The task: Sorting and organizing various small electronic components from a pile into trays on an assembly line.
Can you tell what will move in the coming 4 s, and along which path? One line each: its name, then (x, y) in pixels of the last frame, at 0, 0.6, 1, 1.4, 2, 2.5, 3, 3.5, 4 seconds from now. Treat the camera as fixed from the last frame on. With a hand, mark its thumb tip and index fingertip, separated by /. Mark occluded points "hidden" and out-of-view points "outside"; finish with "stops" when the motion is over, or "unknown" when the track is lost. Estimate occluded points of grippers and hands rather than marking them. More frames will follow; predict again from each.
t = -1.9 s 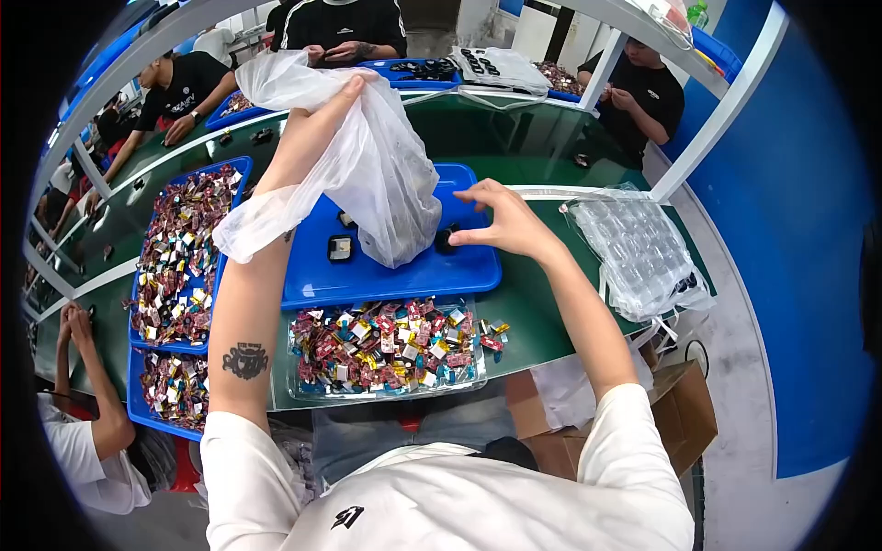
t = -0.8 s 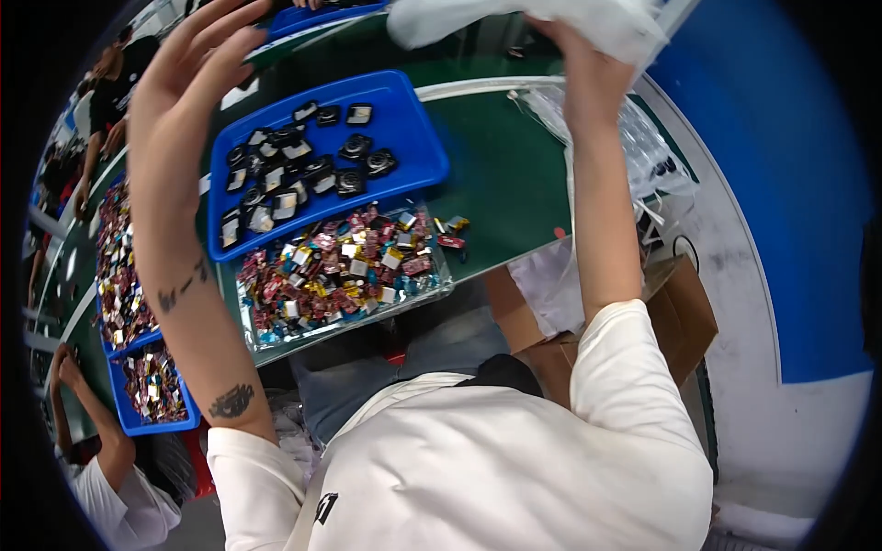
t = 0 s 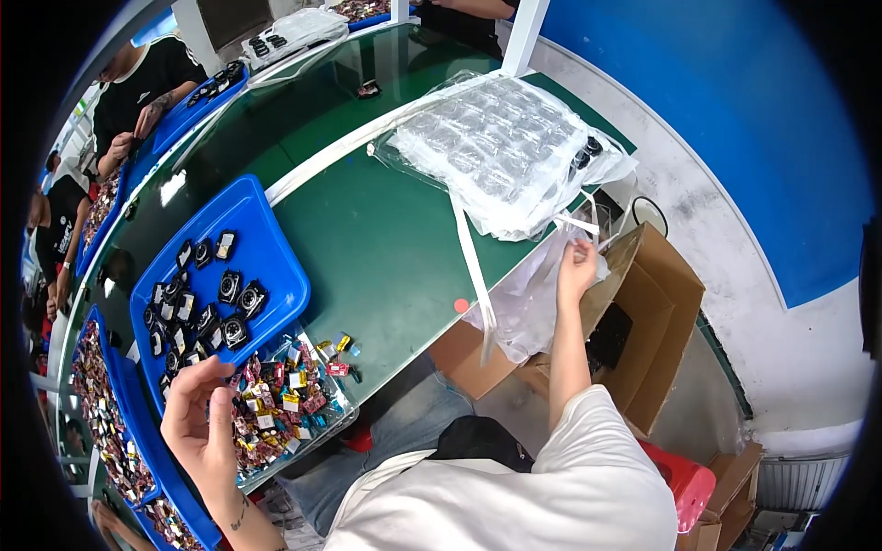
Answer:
clear plastic blister tray: (493, 149) (668, 199) (646, 337) (619, 345) stops
white translucent wrapping sheet: (496, 163) (496, 163) (496, 163) (496, 163) (532, 124) (519, 129) (526, 133) (523, 128) (513, 130)
left hand: (218, 387)/(210, 359) (365, 418)/(364, 384) (343, 406)/(341, 381) (452, 337)/(464, 311) (479, 131)/(487, 119) (467, 174)/(501, 166) (507, 169)/(501, 164) (478, 164)/(468, 159) (482, 170)/(472, 163)
right hand: (565, 242)/(576, 241) (699, 277)/(705, 269) (635, 391)/(640, 381) (525, 208)/(531, 190) (539, 162)/(553, 117) (590, 182)/(579, 168) (579, 166)/(570, 151) (608, 149)/(607, 138) (582, 155)/(586, 136)

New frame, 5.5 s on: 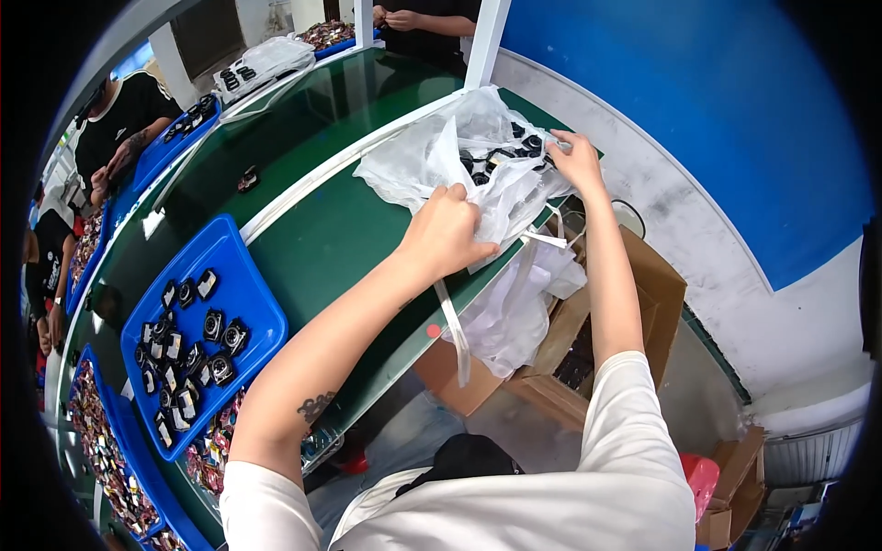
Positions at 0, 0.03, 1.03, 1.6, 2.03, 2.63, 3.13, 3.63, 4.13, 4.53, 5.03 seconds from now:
white translucent wrapping sheet: (455, 158) (458, 158) (455, 157) (480, 149) (489, 137) (465, 111) (465, 112) (436, 97) (433, 88) (369, 73) (165, 267)
left hand: (491, 247)/(476, 224) (489, 247)/(477, 229) (468, 229)/(481, 223) (478, 217)/(474, 203) (455, 172)/(438, 168) (413, 110)/(395, 107) (402, 111)/(401, 107) (381, 69)/(379, 78) (370, 53)/(367, 64) (290, 22)/(290, 39) (124, 310)/(101, 230)
right hand: (551, 140)/(556, 133) (543, 140)/(548, 136) (497, 111)/(509, 110) (553, 146)/(573, 140) (559, 100)/(566, 112) (545, 63)/(535, 56) (534, 95)/(535, 84) (503, 94)/(507, 63) (524, 95)/(519, 93) (478, 50)/(473, 48) (149, 151)/(124, 153)

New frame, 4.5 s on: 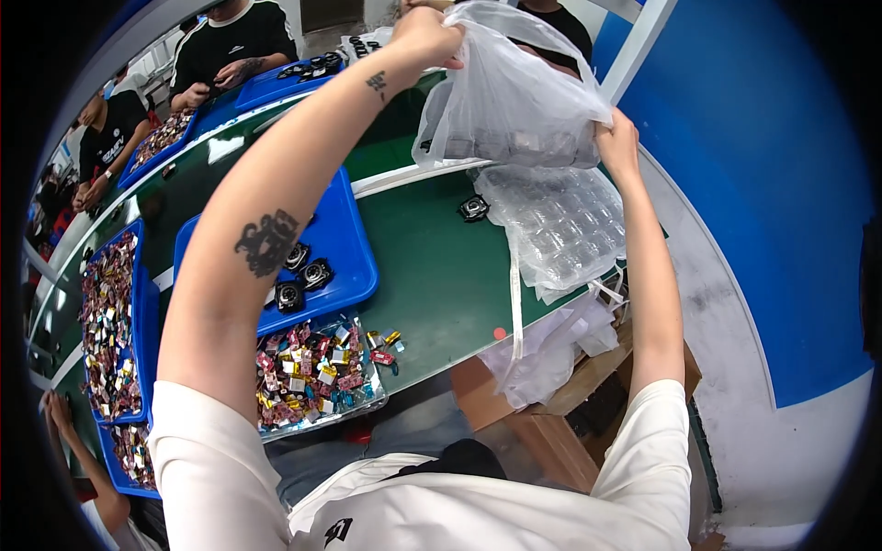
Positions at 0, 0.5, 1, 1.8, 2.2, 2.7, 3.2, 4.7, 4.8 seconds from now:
white translucent wrapping sheet: (510, 99) (287, 178) (248, 222) (233, 233) (218, 218) (197, 154) (379, 147) (550, 348) (550, 348)
clear plastic blister tray: (554, 223) (554, 223) (554, 223) (554, 223) (554, 223) (554, 223) (554, 223) (594, 235) (606, 247)
black square watch casing: (473, 208) (473, 208) (473, 208) (473, 208) (473, 208) (429, 184) hidden hidden hidden
left hand: (467, 28)/(457, 41) (223, 198)/(220, 117) (218, 135)/(217, 122) (186, 178)/(183, 173) (152, 146)/(167, 139) unknown
right hand: (598, 114)/(594, 110) (314, 73)/(289, 60) (498, 108)/(512, 91) (560, 182)/(573, 170) (480, 185)/(485, 179) (421, 197)/(415, 175) (293, 239)/(296, 184) (633, 312)/(640, 315) (645, 325)/(649, 329)

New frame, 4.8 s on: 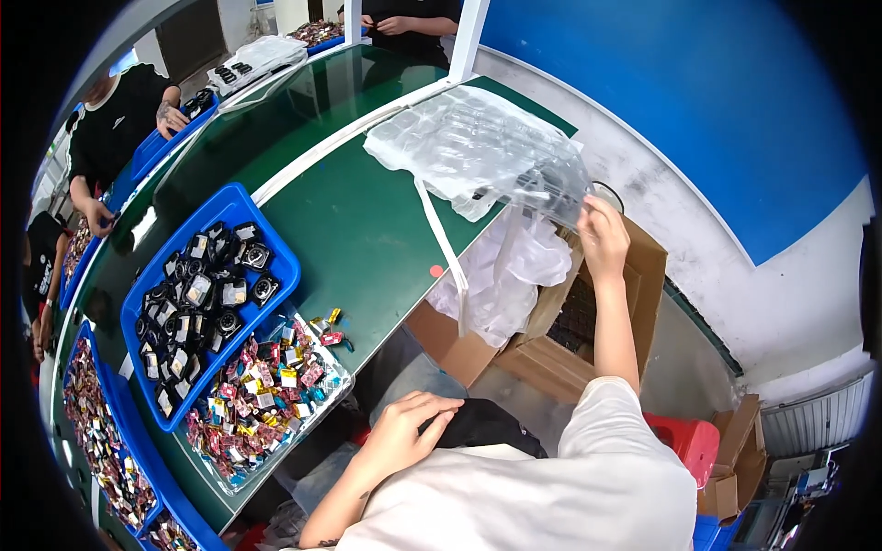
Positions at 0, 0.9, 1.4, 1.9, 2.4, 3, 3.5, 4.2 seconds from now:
clear plastic blister tray: (507, 154) (594, 294) stops
white translucent wrapping sheet: (448, 152) (448, 152) (468, 136) (460, 126) (438, 100) (367, 47) (189, 187) (165, 227)
left hand: (450, 416)/(459, 405) (462, 303)/(459, 278) (437, 183)/(448, 171) (415, 101)/(413, 96) (420, 54)/(410, 52) outside (103, 198)/(97, 164) (93, 150)/(97, 146)
right hand: (580, 216)/(586, 218) (492, 215)/(485, 190) (486, 190)/(483, 164) (541, 138)/(538, 129) (522, 64)/(517, 58) outside (145, 37)/(154, 45) (190, 90)/(194, 101)

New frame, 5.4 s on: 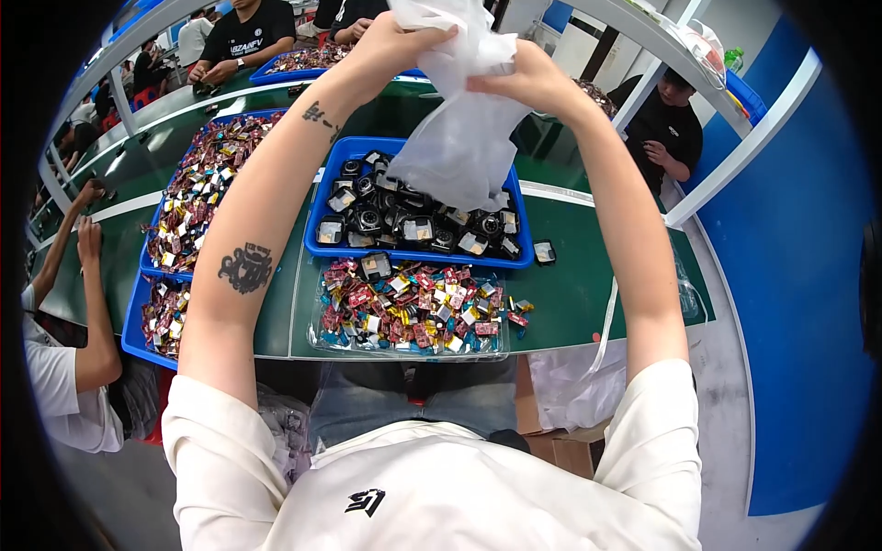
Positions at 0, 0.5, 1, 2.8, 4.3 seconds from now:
white translucent wrapping sheet: (458, 110) (618, 105) (701, 275) (570, 389) (616, 375)
clear plastic blister tray: (686, 289) (686, 289) (686, 289) (686, 289) (726, 395)
left hand: (457, 9)/(458, 18) (355, 251)/(356, 238) (536, 229)/(537, 193) (526, 269)/(544, 271) (401, 174)/(413, 143)
right hand: (479, 61)/(487, 49) (669, 98)/(675, 87) (717, 297)/(736, 299) (512, 396)/(518, 394) (702, 459)/(702, 461)

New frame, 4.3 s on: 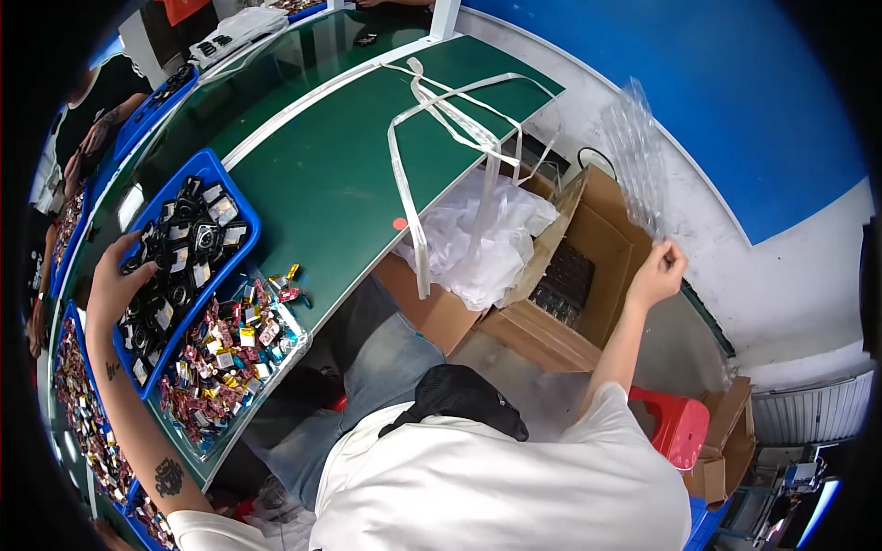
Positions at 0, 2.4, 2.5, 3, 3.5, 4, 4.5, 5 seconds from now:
clear plastic blister tray: (637, 158) (571, 288) (571, 288) (571, 288) (571, 288) hidden hidden hidden
white packing straps: (448, 113) (437, 310) (445, 300) hidden hidden hidden hidden hidden
small red circuit board with battery: (288, 293) (288, 293) (288, 293) (288, 293) (288, 293) (284, 301) (259, 293) hidden
left hand: (144, 268)/(133, 233) (385, 413)/(388, 399) (386, 413)/(390, 399) (377, 418)/(379, 407) (333, 414)/(321, 407) (240, 459)/(261, 462) (195, 515)/(201, 521) (177, 508)/(183, 512)
right hand: (662, 241)/(664, 241) (446, 295)/(449, 291) (448, 282)/(451, 279) (457, 297)/(465, 292) (459, 269)/(466, 265) (305, 287)/(281, 284) (298, 288)/(261, 267) (278, 283)/(258, 271)

